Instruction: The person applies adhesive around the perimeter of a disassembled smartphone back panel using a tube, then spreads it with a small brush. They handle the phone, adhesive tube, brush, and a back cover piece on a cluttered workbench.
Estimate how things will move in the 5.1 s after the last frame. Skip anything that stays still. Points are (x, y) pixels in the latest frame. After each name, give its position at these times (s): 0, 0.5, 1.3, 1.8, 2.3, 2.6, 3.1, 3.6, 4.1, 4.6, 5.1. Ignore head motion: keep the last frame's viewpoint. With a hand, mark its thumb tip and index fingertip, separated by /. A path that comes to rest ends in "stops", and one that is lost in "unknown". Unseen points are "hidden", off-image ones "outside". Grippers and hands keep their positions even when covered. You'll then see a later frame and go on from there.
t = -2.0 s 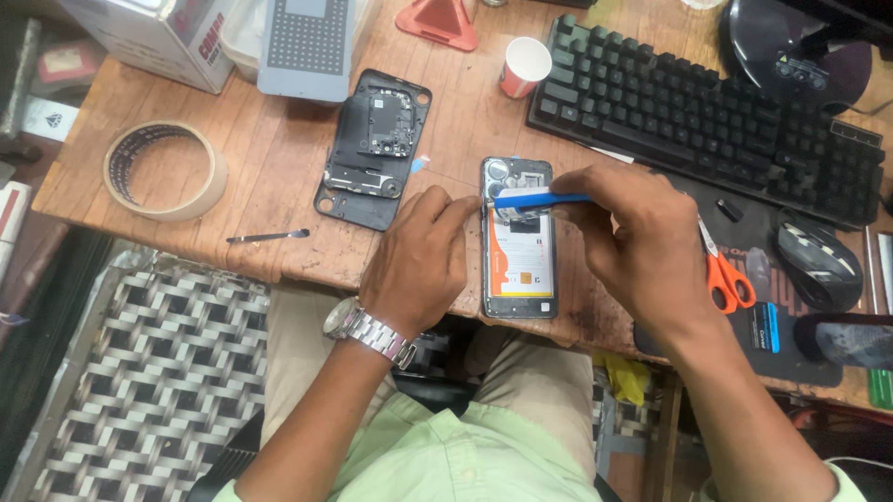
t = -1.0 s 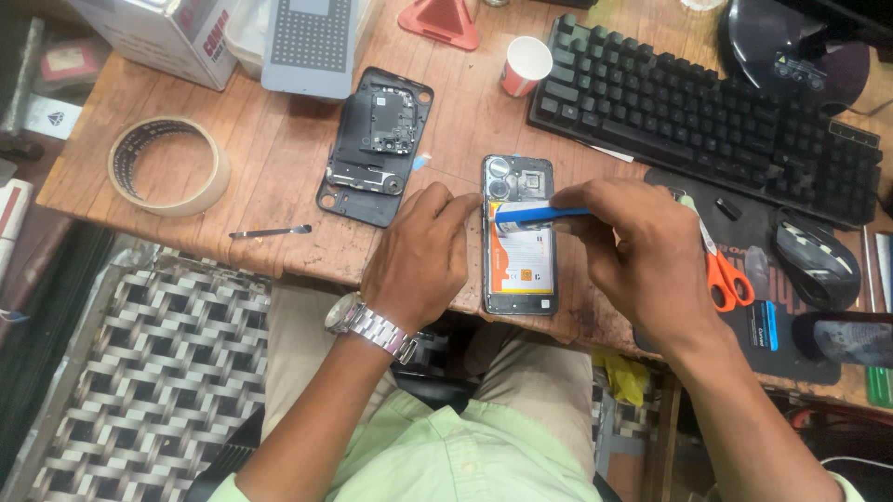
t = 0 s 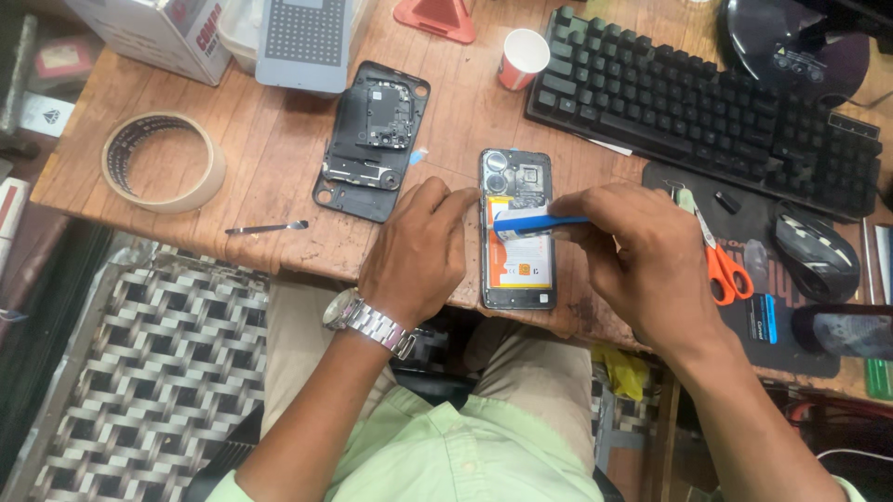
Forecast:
blue and white T-7000 adhesive tube: (543, 223) (542, 230) (543, 238) (542, 244) (543, 252) (542, 255) (542, 263) (542, 271) (542, 274) (541, 286) (541, 296)
right hand: (584, 233)/(561, 211) (584, 240)/(559, 217) (587, 251)/(560, 228) (584, 256)/(560, 232) (585, 265)/(561, 239) (587, 267)/(565, 244) (593, 277)/(564, 250) (594, 287)/(565, 263) (590, 291)/(564, 265) (592, 300)/(566, 278) (596, 316)/(568, 287)

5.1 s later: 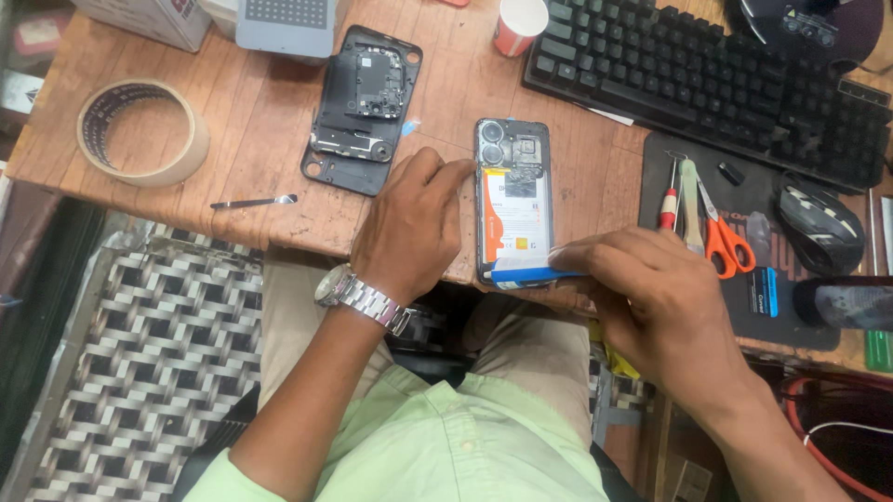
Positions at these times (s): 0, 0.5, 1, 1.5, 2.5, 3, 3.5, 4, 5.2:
blue and white T-7000 adhesive tube: (540, 272) (543, 275) (546, 276) (550, 276) (562, 277) (573, 277) (592, 275) (604, 276) (593, 274)
right hand: (596, 293)/(568, 263) (597, 295)/(570, 263) (602, 297)/(572, 265) (605, 300)/(577, 268) (599, 302)/(589, 268) (628, 295)/(604, 267) (650, 292)/(625, 264) (669, 295)/(639, 267) (648, 290)/(626, 263)

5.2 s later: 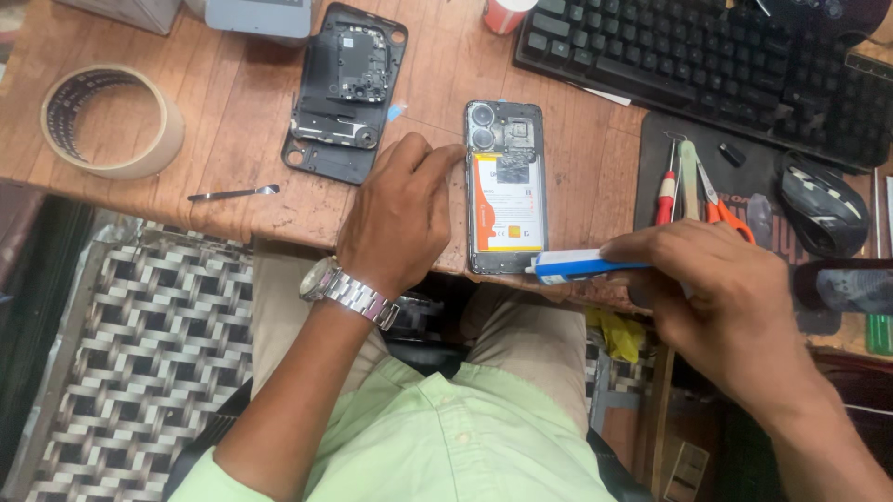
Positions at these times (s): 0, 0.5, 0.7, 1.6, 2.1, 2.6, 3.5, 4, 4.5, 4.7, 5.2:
blue and white T-7000 adhesive tube: (585, 265) (609, 264) (610, 264) (610, 255) (607, 239) (606, 239) (604, 215) (602, 199) (600, 183) (600, 176) (594, 154)
right hand: (641, 281)/(619, 254) (669, 276)/(645, 251) (670, 275)/(646, 250) (664, 267)/(641, 241) (664, 254)/(635, 229) (665, 255)/(636, 229) (658, 232)/(633, 202) (652, 213)/(631, 185) (654, 190)/(631, 169) (644, 183)/(632, 166) (633, 158)/(625, 142)

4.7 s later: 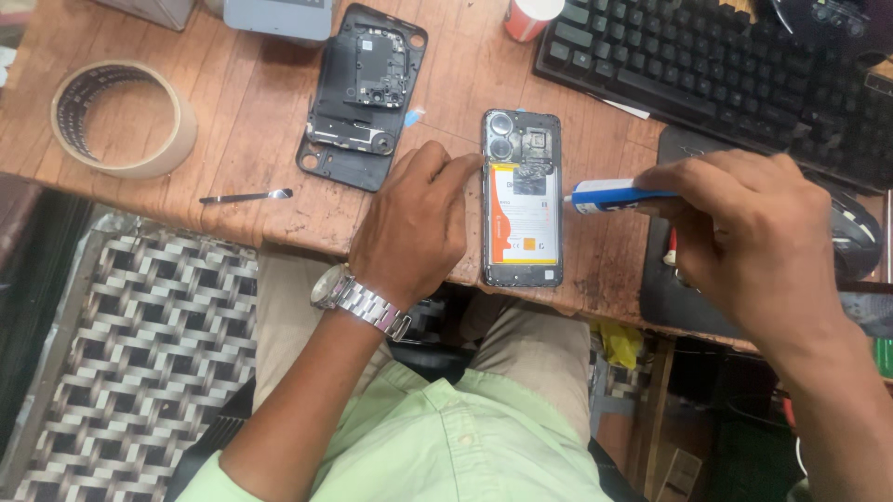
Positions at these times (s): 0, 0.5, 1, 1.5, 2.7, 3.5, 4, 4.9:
blue and white T-7000 adhesive tube: (621, 194) (616, 172) (617, 150) (614, 129) (617, 226) (618, 231) (617, 248) (620, 278)
right hand: (666, 203)/(655, 186) (656, 178)/(650, 162) (659, 149)/(646, 134) (653, 126)/(641, 114) (666, 242)/(647, 215) (668, 242)/(648, 216) (674, 259)/(647, 230) (682, 298)/(653, 266)

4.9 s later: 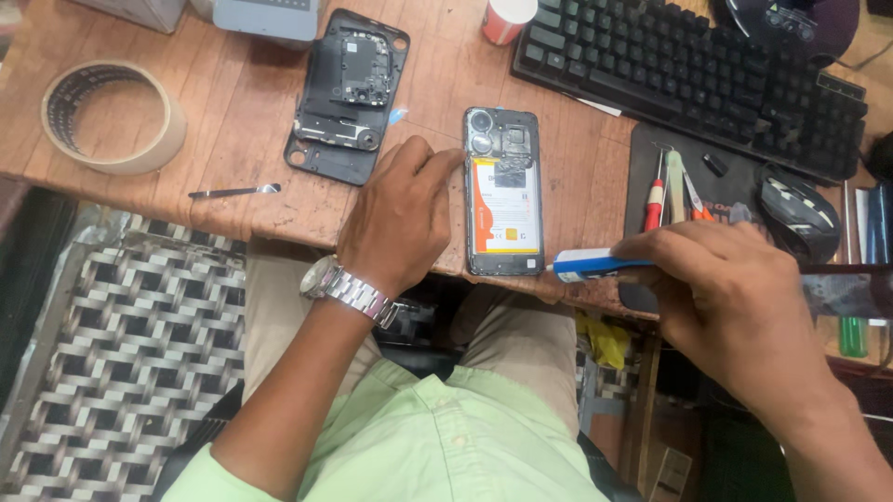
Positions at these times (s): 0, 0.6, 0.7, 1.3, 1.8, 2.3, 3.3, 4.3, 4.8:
blue and white T-7000 adhesive tube: (601, 264) (636, 236) (627, 238) (612, 223) (596, 193) (566, 210) (524, 181) (503, 192) (503, 192)
small white tube cap: hidden hidden hidden hidden hidden hidden (620, 166) (564, 175) (564, 175)
left hand: (438, 188)/(458, 156) (477, 217)/(526, 215) (483, 197)/(528, 190) (520, 174)/(552, 181) (556, 153)/(574, 151) (599, 158)/(596, 161) (547, 203)/(532, 158) (522, 195)/(515, 167) (519, 194)/(516, 166)
right hand: (660, 280)/(631, 251) (666, 243)/(662, 225) (658, 253)/(649, 235) (644, 244)/(633, 221) (620, 236)/(627, 221) (595, 200)/(601, 155) (617, 177)/(618, 157) (577, 180)/(570, 167) (578, 179)/(567, 165)

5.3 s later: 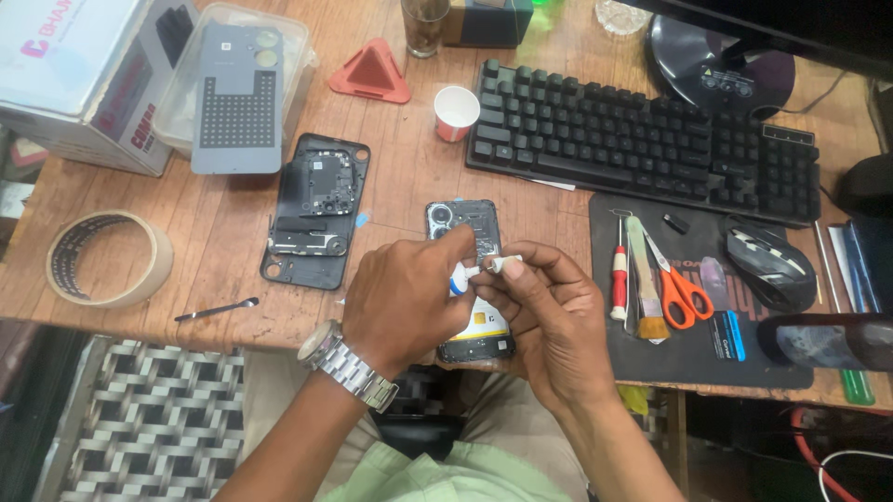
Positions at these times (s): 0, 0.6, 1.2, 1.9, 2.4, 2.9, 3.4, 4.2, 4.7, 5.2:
blue and white T-7000 adhesive tube: (456, 282) (458, 282) (419, 288) (455, 264) (526, 229) (598, 261) stops
small white tube cap: (508, 262) (508, 262) (500, 278) (553, 301) (616, 315) (612, 320) (609, 326) (609, 326) (609, 326) hidden
left hand: (469, 285)/(461, 260) (472, 286)/(462, 259) (465, 286)/(467, 261) (530, 292)/(536, 272) (588, 313)/(600, 297) (515, 248)/(554, 203) (402, 308)/(402, 275) (369, 290)/(365, 245) (432, 297)/(404, 232) (447, 307)/(406, 223)
right hand: (516, 267)/(508, 252) (517, 269)/(512, 254) (503, 291)/(510, 267) (554, 309)/(559, 302) (589, 325)/(576, 340) (605, 319)/(617, 346) (594, 332)/(612, 349) (518, 312)/(509, 270) (515, 302)/(471, 261) (530, 298)/(501, 251)

